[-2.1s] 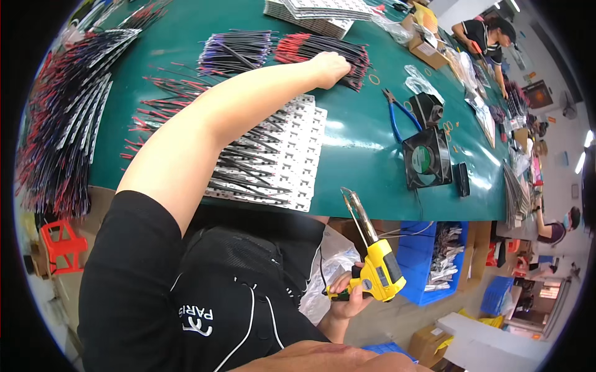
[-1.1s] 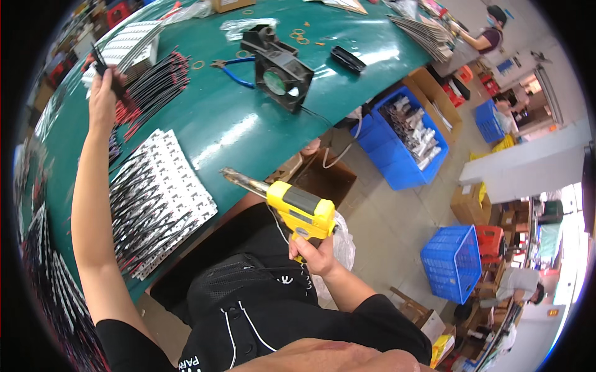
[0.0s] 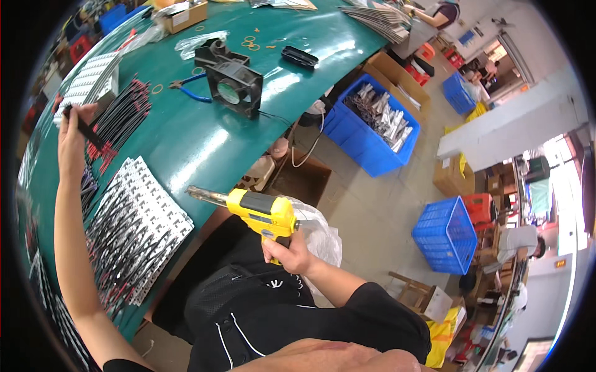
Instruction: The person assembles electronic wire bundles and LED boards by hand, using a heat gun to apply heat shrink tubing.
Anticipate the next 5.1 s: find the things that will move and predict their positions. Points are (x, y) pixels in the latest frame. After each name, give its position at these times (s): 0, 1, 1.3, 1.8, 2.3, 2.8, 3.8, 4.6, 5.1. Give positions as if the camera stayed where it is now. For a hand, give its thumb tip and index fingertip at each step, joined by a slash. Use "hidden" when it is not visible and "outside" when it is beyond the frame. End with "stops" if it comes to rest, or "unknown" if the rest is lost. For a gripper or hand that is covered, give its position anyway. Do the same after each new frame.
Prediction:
yellow soldering gun: (261, 212) (263, 200) (257, 190) (264, 195) (262, 208) (255, 212) (258, 210) (262, 207) (261, 203)
handful of black wires with red tips: (87, 130) (29, 227) (120, 204) (150, 217) (157, 212) (157, 208) (157, 210) (161, 209) (68, 190)
left hand: (73, 111)/(83, 106) (30, 211)/(28, 197) (119, 214)/(115, 200) (157, 222)/(152, 210) (164, 221)/(158, 211) (165, 221)/(157, 209) (165, 220)/(157, 211) (165, 221)/(158, 209) (70, 185)/(61, 175)
right hand: (265, 241)/(260, 236) (265, 229)/(258, 219) (255, 224)/(245, 205) (265, 228)/(254, 208) (263, 241)/(253, 222) (256, 245)/(254, 234) (260, 244)/(257, 232) (261, 242)/(254, 220) (260, 238)/(252, 218)

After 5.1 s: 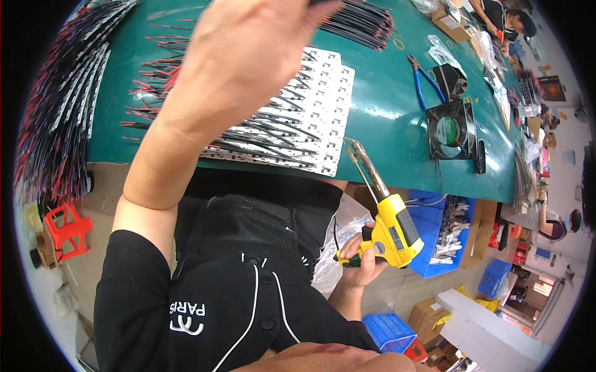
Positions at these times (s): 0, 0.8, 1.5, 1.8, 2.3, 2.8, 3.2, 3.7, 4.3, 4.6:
yellow soldering gun: (395, 228) (396, 221) (399, 217) (401, 214) (403, 213) (397, 213) (387, 212) (383, 211) (392, 215) (388, 216)
handful of black wires with red tips: (317, 3) (319, 84) (310, 83) (309, 68) (314, 88) (315, 107) (320, 116) stops
left hand: (326, 5)/outside (327, 95)/(332, 75) (321, 95)/(323, 81) (324, 78)/(327, 64) (314, 95)/(329, 83) (315, 117)/(318, 104) (313, 125)/(319, 111) (311, 128)/(319, 112) (310, 127)/(318, 113) (314, 130)/(318, 117)
right hand: (370, 248)/(370, 223) (372, 241)/(370, 216) (375, 236)/(372, 209) (377, 235)/(374, 207) (378, 234)/(375, 206) (373, 235)/(370, 208) (363, 233)/(361, 217) (360, 234)/(358, 219) (367, 238)/(367, 216) (363, 238)/(362, 223)

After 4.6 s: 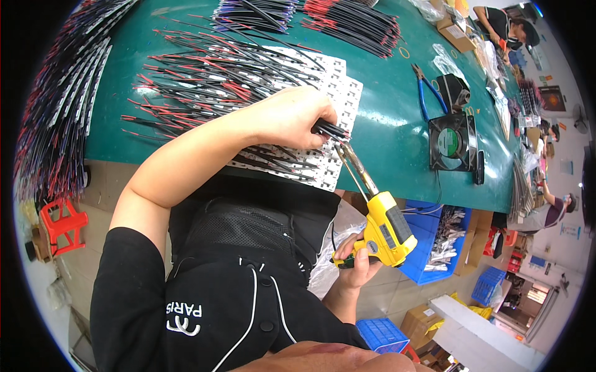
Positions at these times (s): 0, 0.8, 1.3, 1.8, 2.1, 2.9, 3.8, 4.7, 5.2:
yellow soldering gun: (387, 226) (383, 230) (385, 231) (389, 233) (391, 232) (402, 225) (389, 200) (386, 198) (384, 198)
handful of black wires with red tips: (324, 126) (326, 128) (326, 128) (327, 128) (325, 127) (335, 83) (323, 92) stops
left hand: (319, 138)/(323, 125) (318, 140)/(325, 126) (320, 141)/(327, 127) (320, 142)/(328, 127) (318, 143)/(326, 127) (334, 94)/(335, 80) (320, 109)/(323, 92) (322, 109)/(324, 96) (320, 110)/(323, 98)
right hand: (362, 248)/(362, 232) (357, 251)/(357, 239) (359, 253)/(359, 237) (364, 252)/(368, 230) (368, 252)/(370, 227) (377, 246)/(377, 218) (364, 220)/(363, 203) (362, 221)/(359, 208) (358, 220)/(362, 203)

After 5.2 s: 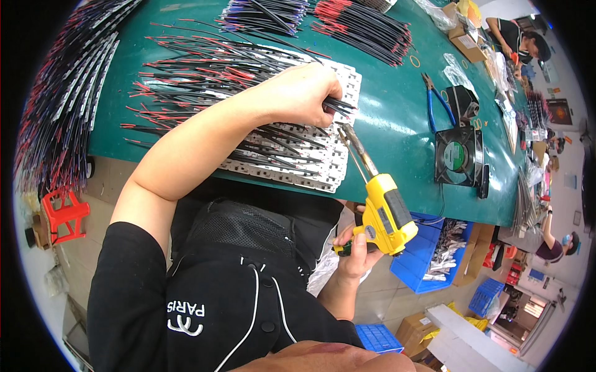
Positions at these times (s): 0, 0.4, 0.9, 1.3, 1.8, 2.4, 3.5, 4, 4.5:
yellow soldering gun: (386, 210) (390, 215) (387, 217) (383, 217) (396, 221) (397, 213) (395, 202) (390, 198) (400, 204)
handful of black wires with red tips: (332, 103) (332, 103) (332, 105) (332, 108) (329, 107) (335, 87) (334, 97) stops
left hand: (326, 118)/(330, 105) (328, 119)/(330, 107) (327, 120)/(331, 110) (327, 123)/(329, 111) (330, 118)/(336, 104) (338, 98)/(339, 85) (332, 109)/(333, 95) stops
right hand: (359, 231)/(364, 213) (365, 236)/(367, 217) (361, 238)/(362, 225) (357, 239)/(359, 227) (370, 241)/(374, 218) (373, 232)/(376, 211) (372, 223)/(371, 204) (365, 219)/(364, 206) (371, 227)/(383, 199)

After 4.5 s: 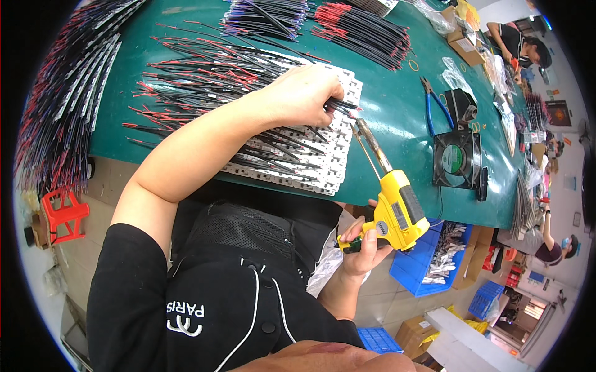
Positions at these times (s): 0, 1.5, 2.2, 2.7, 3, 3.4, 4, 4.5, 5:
yellow soldering gun: (399, 206) (398, 212) (405, 213) (397, 197) (392, 191) (388, 189) (393, 194) stops
handful of black wires with red tips: (335, 103) (340, 73) (339, 90) (339, 94) (339, 94) (340, 96) (338, 94) (337, 94) (340, 97)
left hand: (330, 113)/(332, 100) (334, 82)/(337, 81) (334, 104)/(336, 92) (331, 103)/(333, 91) (331, 102)/(333, 90) (330, 103)/(330, 93) (333, 102)/(335, 93) stops
right hand: (371, 230)/(382, 202) (372, 232)/(376, 212) (380, 231)/(382, 211) (369, 219)/(373, 200) (367, 212)/(368, 200) (362, 211)/(368, 196) (366, 216)/(368, 203) (367, 215)/(368, 203) (363, 217)/(373, 198)

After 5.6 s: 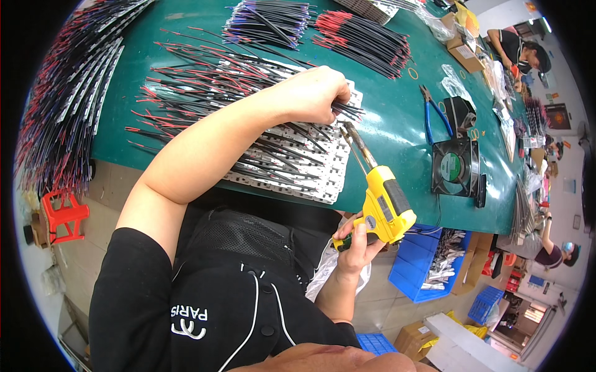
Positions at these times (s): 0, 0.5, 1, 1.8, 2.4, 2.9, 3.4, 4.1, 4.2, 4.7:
yellow soldering gun: (386, 202) (387, 201) (400, 207) (401, 203) (401, 193) (397, 187) (391, 183) (396, 187) (395, 188) (390, 186)
handful of black wires with red tips: (340, 106) (341, 109) (339, 108) (338, 89) (337, 83) (341, 93) (342, 93) (339, 92) (338, 90) (341, 93)
left hand: (332, 114)/(336, 104) (332, 115)/(337, 104) (334, 115)/(336, 104) (337, 100)/(339, 91) (340, 96)/(337, 84) (336, 105)/(334, 93) (335, 105)/(333, 95) (334, 103)/(333, 95) (336, 102)/(333, 94) (333, 101)/(340, 94)
right hand: (362, 223)/(364, 210) (361, 222)/(364, 209) (374, 227)/(379, 206) (376, 222)/(378, 200) (375, 212)/(378, 191) (374, 208)/(373, 194) (360, 206)/(368, 195) (371, 210)/(372, 192) (372, 210)/(370, 197) (361, 210)/(368, 198)

